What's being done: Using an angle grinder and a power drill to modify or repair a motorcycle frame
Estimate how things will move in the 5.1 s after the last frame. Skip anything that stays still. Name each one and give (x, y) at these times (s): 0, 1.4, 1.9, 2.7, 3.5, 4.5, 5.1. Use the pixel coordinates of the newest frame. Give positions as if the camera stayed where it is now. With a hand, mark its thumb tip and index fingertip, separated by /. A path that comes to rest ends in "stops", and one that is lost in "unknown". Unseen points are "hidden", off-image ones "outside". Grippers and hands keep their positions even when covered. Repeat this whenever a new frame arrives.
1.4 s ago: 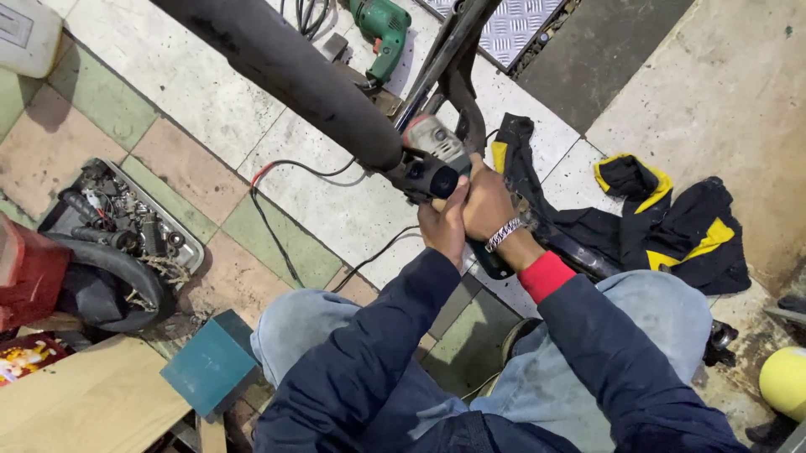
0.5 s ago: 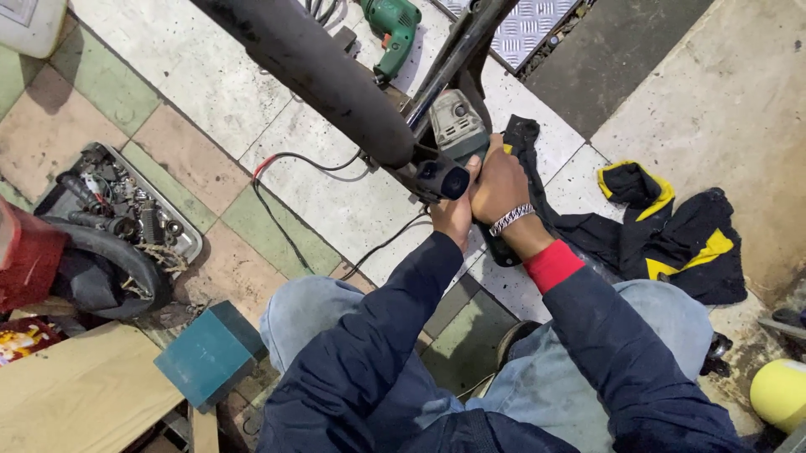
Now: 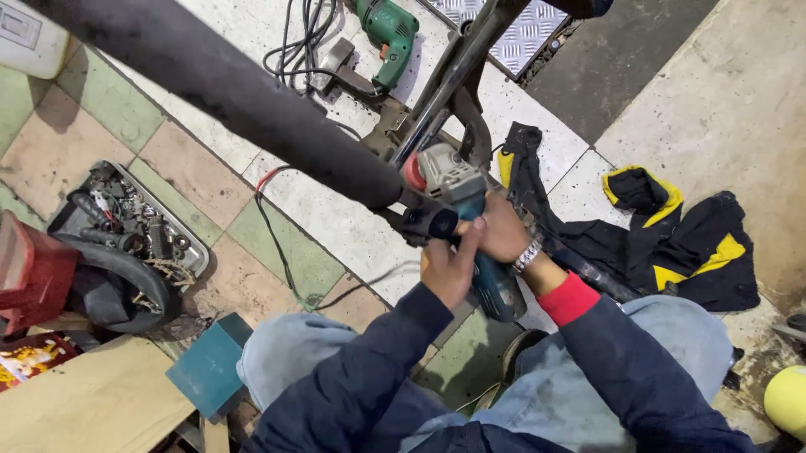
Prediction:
teal angle grinder: (471, 216) (440, 219) (465, 237) (464, 249) (463, 251) (448, 248) (445, 246)
left hand: (482, 229)/(476, 228) (462, 232)/(414, 207) (478, 236)/(452, 228) (473, 254)/(448, 242) (472, 253)/(452, 246) (475, 251)/(445, 236) (470, 248)/(433, 235)
right hand: (449, 221)/(469, 209) (418, 227)/(439, 215) (452, 239)/(470, 229) (455, 258)/(467, 238) (453, 257)/(464, 241) (439, 261)/(462, 223) (457, 252)/(452, 222)

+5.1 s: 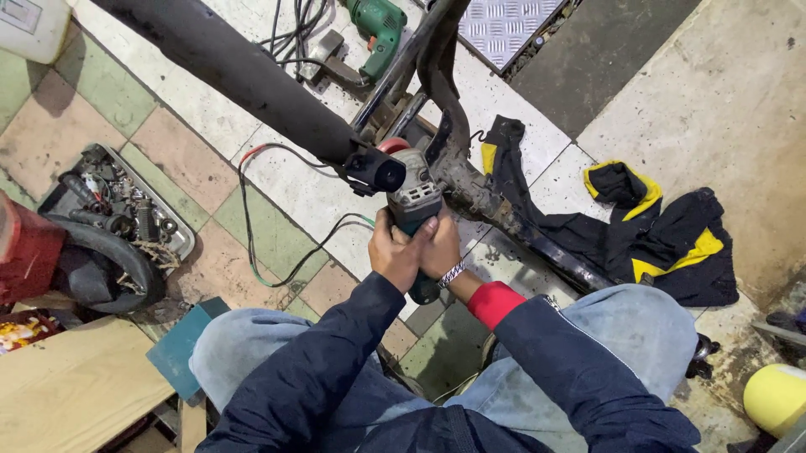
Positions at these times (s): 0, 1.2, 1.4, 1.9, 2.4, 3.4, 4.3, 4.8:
teal angle grinder: (414, 218) (428, 235) (428, 223) (425, 221) (422, 222) (431, 231) (439, 222) (437, 215)
left hand: (437, 219)/(404, 208) (433, 243)/(406, 227) (436, 227)/(414, 217) (453, 223)/(430, 214) (455, 229)/(429, 206) (464, 238)/(421, 212) (463, 249)/(409, 214) (458, 227)/(412, 203)
right hand: (426, 224)/(424, 196) (427, 245)/(432, 245) (426, 232)/(441, 209) (424, 232)/(436, 211) (427, 229)/(436, 200) (409, 237)/(434, 201) (408, 240)/(420, 212) (437, 213)/(438, 214)

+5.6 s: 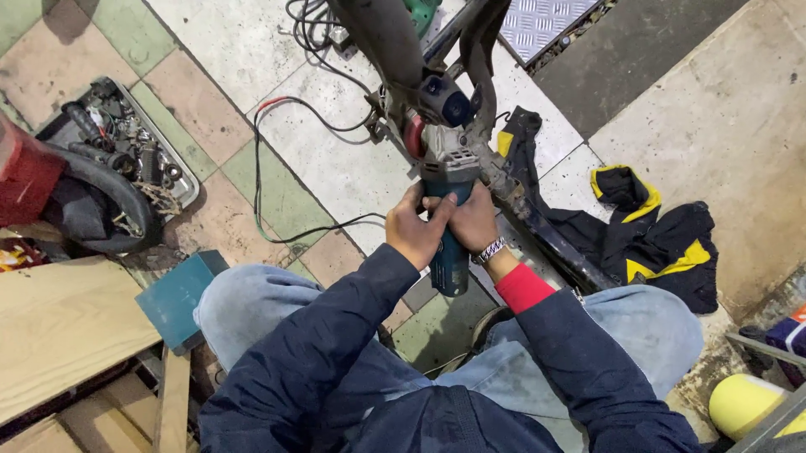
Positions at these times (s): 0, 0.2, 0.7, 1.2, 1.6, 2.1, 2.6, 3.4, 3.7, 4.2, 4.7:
teal angle grinder: (447, 196) (452, 198) (458, 194) (450, 191) (448, 197) (451, 186) (455, 182) (448, 167) (452, 167) (449, 166) (443, 163)
left hand: (454, 198)/(425, 180) (459, 200)/(432, 188) (471, 189)/(439, 186) (466, 188)/(433, 192) (453, 193)/(430, 193) (459, 173)/(433, 176) (466, 167)/(439, 165) (466, 169)/(439, 167) (466, 172)/(444, 168) (467, 169)/(445, 166) (461, 165)/(440, 160)
right hand: (433, 194)/(444, 191) (446, 194)/(455, 191) (452, 189)/(466, 190) (449, 196)/(458, 181) (454, 200)/(452, 189) (457, 188)/(454, 195) (462, 189)/(461, 196) (453, 157)/(452, 161) (453, 162)/(462, 151) (451, 162)/(467, 146) (446, 163)/(456, 149)

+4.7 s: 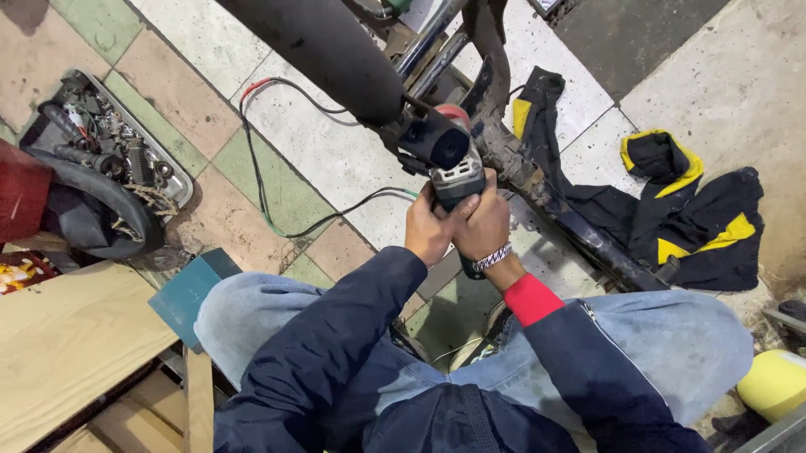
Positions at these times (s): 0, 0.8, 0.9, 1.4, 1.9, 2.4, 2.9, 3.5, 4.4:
teal angle grinder: (460, 193) (454, 202) (453, 202) (453, 200) (458, 230) (384, 252) (392, 254) (327, 210) (291, 232)
left hand: (481, 201)/(455, 184) (475, 216)/(453, 195) (474, 215)/(453, 193) (475, 216)/(456, 192) (481, 265)/(440, 218) (428, 331)/(373, 294) (423, 328)/(383, 292) (349, 253)/(319, 239) (334, 70)/(324, 56)
right hand: (463, 194)/(473, 173) (453, 210)/(470, 177) (455, 211)/(470, 177) (452, 210)/(470, 180) (426, 244)/(460, 217) (361, 242)/(370, 230) (377, 236)/(377, 234) (318, 211)/(336, 210) (322, 161)/(331, 153)

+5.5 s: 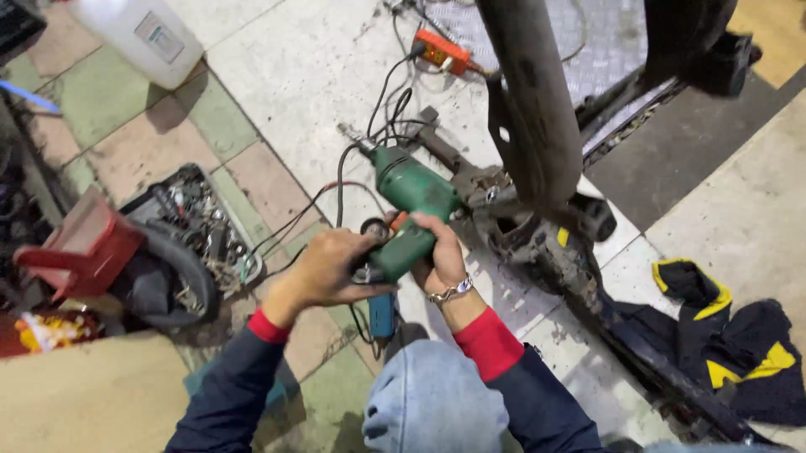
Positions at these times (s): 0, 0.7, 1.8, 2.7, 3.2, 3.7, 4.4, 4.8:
green power drill: (413, 199) (451, 270) (736, 310) (581, 326) (556, 338) (552, 327) (555, 317) (549, 318)
left hand: (381, 277)/(376, 235) (404, 291)/(404, 290) outside (615, 318)/(596, 316) (564, 305)/(556, 308) (562, 299)/(543, 305) (565, 300)/(548, 300) (564, 301)/(541, 299)
right hand: (417, 213)/(411, 209) (514, 364)/(474, 333) (766, 424)/(722, 383) (635, 403)/(629, 357) (600, 408)/(598, 375) (607, 394)/(601, 365) (609, 382)/(600, 363) (600, 386)/(593, 364)

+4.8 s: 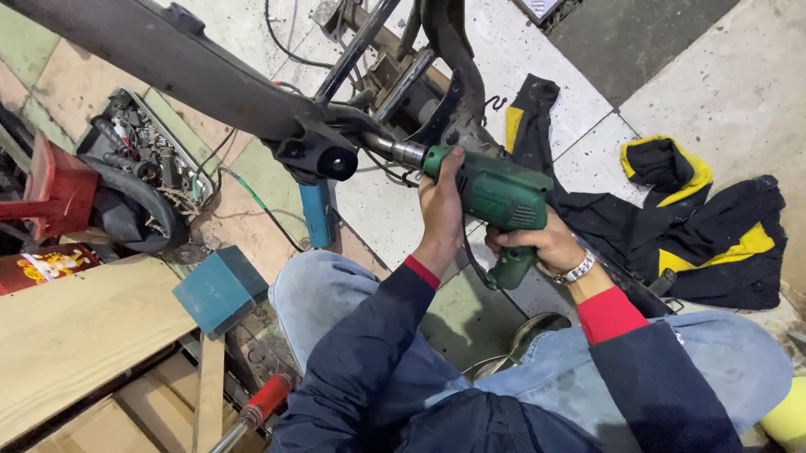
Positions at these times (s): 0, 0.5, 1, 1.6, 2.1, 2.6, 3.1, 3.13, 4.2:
green power drill: (499, 195) (499, 196) (496, 191) (481, 200) (476, 211) (476, 220) (456, 225) (455, 223) (477, 159)
left hand: (457, 149)/(451, 157) (458, 150)/(456, 154) (450, 146)/(455, 150) (434, 148)/(446, 156) (435, 167)/(449, 171) (445, 169)/(453, 170) (441, 170)/(455, 177) (440, 170)/(455, 178) (425, 143)/(464, 126)
right hand: (502, 241)/(499, 220) (498, 254)/(499, 218) (490, 249)/(494, 215) (484, 249)/(491, 214) (481, 265)/(500, 215) (474, 272)/(499, 225) (449, 272)/(481, 218) (449, 271)/(479, 217) (520, 207)/(504, 127)

